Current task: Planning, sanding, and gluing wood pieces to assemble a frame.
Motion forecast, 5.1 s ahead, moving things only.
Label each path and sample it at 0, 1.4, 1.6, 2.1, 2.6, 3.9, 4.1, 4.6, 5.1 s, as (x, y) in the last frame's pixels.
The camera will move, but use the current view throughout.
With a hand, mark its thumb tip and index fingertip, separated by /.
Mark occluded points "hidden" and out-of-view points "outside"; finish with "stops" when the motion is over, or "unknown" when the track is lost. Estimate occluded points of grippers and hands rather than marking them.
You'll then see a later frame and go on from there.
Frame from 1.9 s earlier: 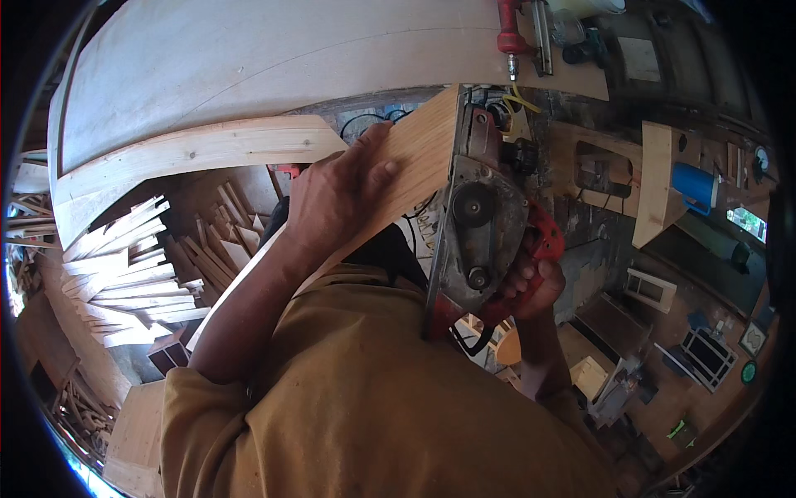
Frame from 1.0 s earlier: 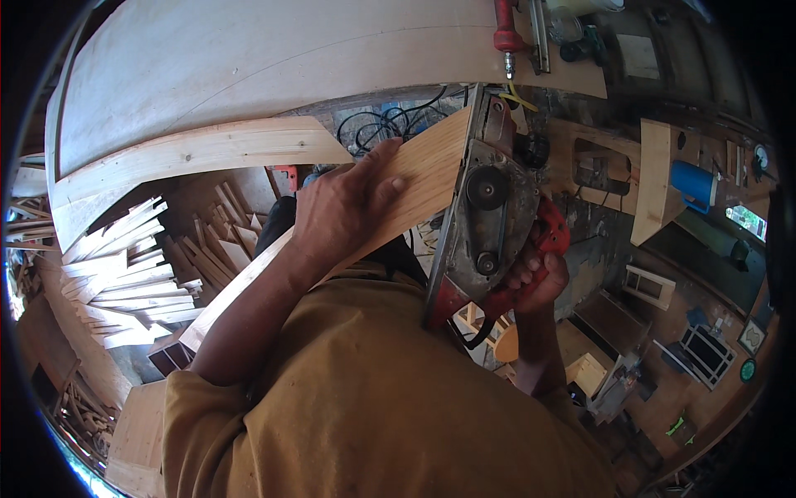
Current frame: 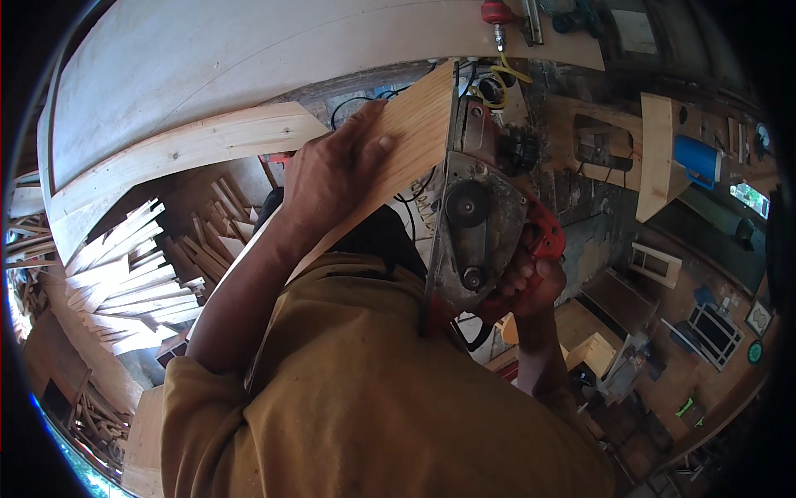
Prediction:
pine plank with mitered ends: (362, 209) (376, 221) (381, 224) (374, 207) (377, 205) (390, 216) (391, 218) (392, 230) (339, 187)
red and gray electric planer: (481, 224) (500, 201) (505, 194) (503, 212) (490, 218) (510, 196) (512, 190) (523, 173) (551, 224)
left hand: (393, 140)/(376, 104) (409, 164)/(398, 126) (411, 168)/(400, 129) (410, 141)/(398, 107) (410, 138)/(396, 105) (424, 157)/(411, 122) (424, 161)/(412, 125) (423, 178)/(410, 141) (337, 155)/(350, 142)
right hand: (551, 264)/(531, 233) (565, 243)/(547, 213) (569, 239)/(550, 209) (570, 253)/(548, 224) (556, 261)/(540, 229) (573, 240)/(556, 209) (575, 235)/(558, 204) (583, 219)/(566, 188) (592, 257)/(585, 233)

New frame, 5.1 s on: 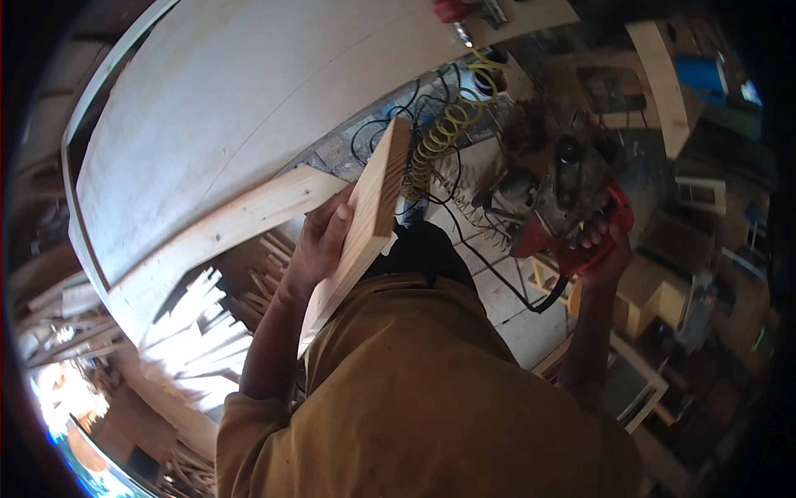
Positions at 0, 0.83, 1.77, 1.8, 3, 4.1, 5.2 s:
pine plank with mitered ends: (361, 237) (412, 300) (416, 295) (416, 294) (260, 67) (309, 75) (303, 60)
red and gray electric planer: (572, 199) (495, 147) (511, 140) stops
left hand: (348, 212)/(358, 193) (403, 279)/(398, 297) (406, 276)/(401, 298) (407, 275)/(401, 298) (412, 184)/(412, 166) (325, 192)/(334, 181) (338, 204)/(351, 195)
right hand: (617, 224)/(605, 201) (496, 141)/(496, 139) (520, 131)/(521, 131) (523, 132)/(524, 132) (420, 200)/(413, 179) (341, 150)/(351, 143) (349, 149)/(359, 128)

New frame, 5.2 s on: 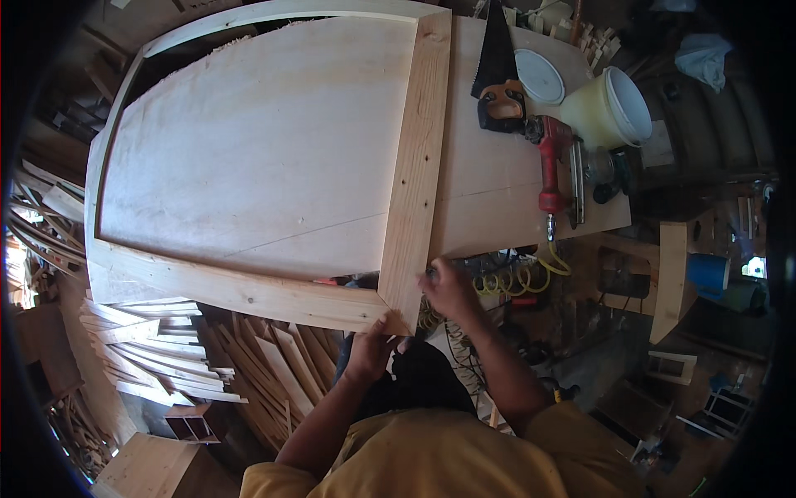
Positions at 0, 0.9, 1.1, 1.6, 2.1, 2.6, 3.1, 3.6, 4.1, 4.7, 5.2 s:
pine plank with mitered ends: (419, 168) (426, 128) (431, 117) (427, 118) (430, 201) (423, 183) (422, 201) (415, 227) (410, 231) (423, 186) (420, 159)
left hand: (385, 320)/(396, 314) (354, 32)/(332, 11) (362, 18)/(338, 3) (359, 17)/(333, 5) (260, 179)/(295, 148) (411, 320)/(408, 314) (411, 312)/(408, 309) (405, 310)/(407, 309) (388, 329)/(407, 320) (413, 321)/(416, 314) (407, 319)/(414, 319)
right hand: (418, 276)/(432, 260) (402, 154)/(438, 110) (407, 157)/(439, 107) (405, 164)/(435, 113) (412, 141)/(442, 104) (405, 124)/(437, 93) (402, 119)/(435, 92) (399, 116)/(432, 90) (399, 116)/(431, 89) (401, 115)/(434, 87) (393, 175)/(437, 134)

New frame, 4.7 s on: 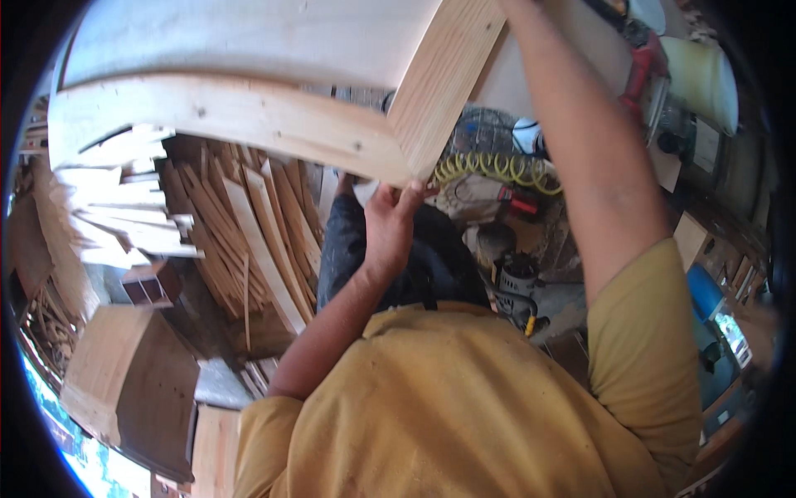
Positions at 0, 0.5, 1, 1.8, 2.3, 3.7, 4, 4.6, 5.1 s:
pine plank with mitered ends: (466, 31) outside outside (129, 195) (225, 414) (223, 371) (162, 388) (103, 409) (159, 225)
flat wooden glue stick: hidden hidden hidden hidden (691, 75) hidden (703, 92) (714, 91) (739, 105)
left hand: (415, 182)/(419, 177) (406, 180)/(413, 182) (401, 99)/(425, 82) unknown
right hand: outside (437, 2)/outside (497, 95)/(546, 24) (704, 81)/(697, 76) (689, 67)/(680, 69) (687, 84)/(688, 85) (709, 101)/(701, 93) (715, 121)/(713, 103) (746, 133)/(743, 116)

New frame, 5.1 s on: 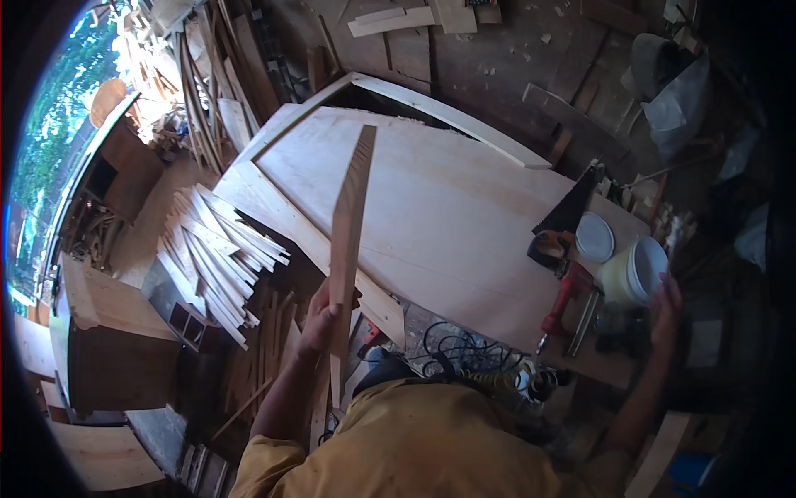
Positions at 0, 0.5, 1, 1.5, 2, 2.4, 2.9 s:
pine plank with mitered ends: (345, 268) (364, 304) (364, 310) (370, 308) (374, 306) stops
flat wooden glue stick: (615, 270) (471, 243) (438, 241) (438, 258) (446, 241) (459, 236) (444, 256)
left hand: (338, 310)/(354, 282) (338, 352)/(360, 313) (334, 357)/(358, 314) (339, 356)/(362, 312) (341, 350)/(366, 312) stops
right hand: (662, 288)/(661, 277) (519, 281)/(508, 249) (489, 269)/(471, 242) (479, 287)/(469, 265) (489, 264)/(483, 244) (497, 260)/(491, 242) (482, 282)/(477, 263)

